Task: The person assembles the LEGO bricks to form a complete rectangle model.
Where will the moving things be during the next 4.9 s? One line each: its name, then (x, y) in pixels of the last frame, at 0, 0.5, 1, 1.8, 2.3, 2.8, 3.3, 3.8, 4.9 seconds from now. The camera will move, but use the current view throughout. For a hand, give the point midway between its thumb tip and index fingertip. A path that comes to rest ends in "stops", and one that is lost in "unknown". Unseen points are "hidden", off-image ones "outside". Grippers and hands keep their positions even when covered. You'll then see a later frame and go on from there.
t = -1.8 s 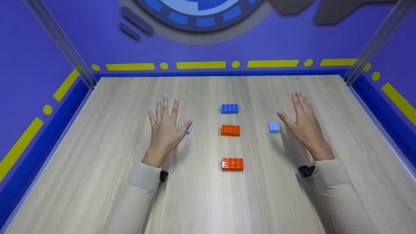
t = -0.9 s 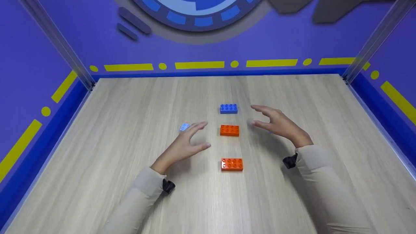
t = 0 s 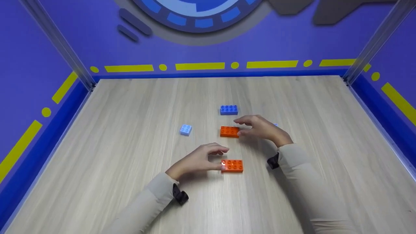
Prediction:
orange 2x4 LEGO brick: (232, 166) (232, 166) (232, 166) (230, 165) (227, 162) (224, 160) (222, 159) (221, 157) (219, 151)
orange 2x4 LEGO brick: (229, 132) (230, 131) (229, 131) (231, 133) (233, 134) (235, 136) (238, 139) (240, 142) (242, 147)
left hand: (229, 161) (231, 167) (230, 169) (229, 166) (227, 164) (224, 162) (221, 160) (220, 160) (219, 154)
right hand: (238, 130) (236, 134) (235, 135) (237, 136) (239, 137) (241, 139) (244, 141) (247, 145) (249, 150)

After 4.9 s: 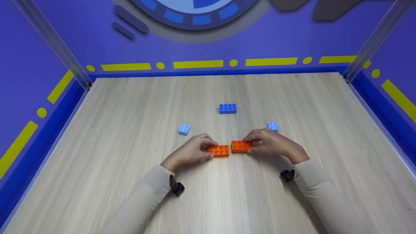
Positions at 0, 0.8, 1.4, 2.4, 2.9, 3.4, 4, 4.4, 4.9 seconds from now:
right hand: (249, 149) (248, 152) (248, 153) (247, 153) (244, 138) (241, 123) (238, 114) (235, 111) (235, 110)

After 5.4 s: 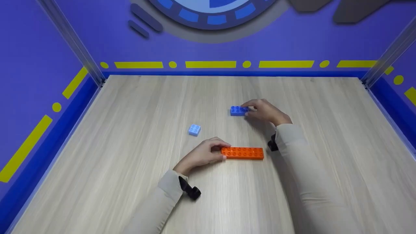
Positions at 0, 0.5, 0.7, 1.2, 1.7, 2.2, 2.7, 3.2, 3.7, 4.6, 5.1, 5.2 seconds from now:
blue 2x4 LEGO brick: (239, 111) (239, 112) (239, 113) (240, 116) (242, 119) (244, 121) (244, 124) (243, 127) (243, 132) (243, 140) (243, 143) (243, 144)
right hand: (246, 114) (245, 115) (245, 117) (246, 120) (248, 122) (250, 124) (250, 127) (249, 131) (249, 137) (250, 144) stops

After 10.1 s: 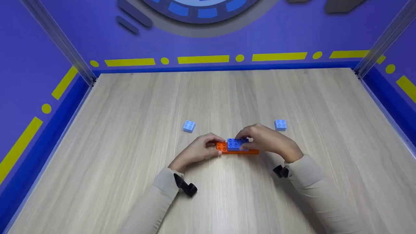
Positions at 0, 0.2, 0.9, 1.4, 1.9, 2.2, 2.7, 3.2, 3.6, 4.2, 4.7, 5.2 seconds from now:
left hand: (225, 150) (225, 149) (226, 150) (226, 150) (226, 150) (225, 150) (225, 150) (225, 149) (223, 144) (211, 133) (202, 131) (195, 129)

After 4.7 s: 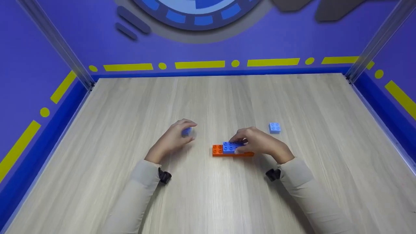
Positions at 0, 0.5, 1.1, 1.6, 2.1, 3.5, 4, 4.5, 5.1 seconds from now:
light blue 2x2 LEGO brick: (186, 131) (186, 130) (186, 130) (186, 133) (189, 135) (203, 136) (207, 138) (212, 141) (215, 143)
left hand: (198, 134) (192, 132) (190, 132) (191, 136) (194, 137) (207, 141) (212, 142) (217, 145) (220, 148)

